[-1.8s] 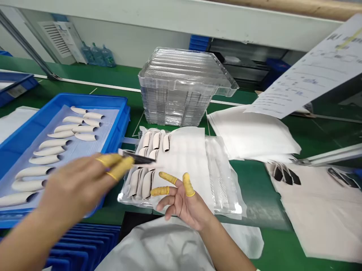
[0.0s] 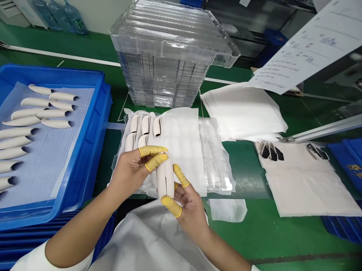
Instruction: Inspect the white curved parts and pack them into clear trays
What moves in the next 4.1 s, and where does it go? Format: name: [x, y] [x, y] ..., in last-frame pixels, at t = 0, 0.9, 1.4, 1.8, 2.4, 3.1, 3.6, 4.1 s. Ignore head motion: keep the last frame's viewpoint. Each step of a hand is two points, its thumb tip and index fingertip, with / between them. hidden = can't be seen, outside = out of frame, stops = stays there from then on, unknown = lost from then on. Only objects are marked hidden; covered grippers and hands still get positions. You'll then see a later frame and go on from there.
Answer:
white curved part with black interior: [165, 178] [166, 172] [165, 187] [171, 185] [171, 173] [166, 178] [166, 186] [163, 187]
left hand: [167, 156]/[166, 151] [166, 143]/[161, 152] [151, 148]/[156, 148] [151, 150]/[155, 147] [165, 177]/[161, 146] [157, 173]/[160, 147] [155, 186]/[176, 159] [148, 160]/[152, 160]
right hand: [162, 197]/[171, 162] [163, 204]/[173, 164] [180, 194]/[154, 204] [188, 198]/[164, 195] [171, 202]/[180, 163] [166, 214]/[177, 172] [159, 220]/[170, 193] [178, 194]/[153, 205]

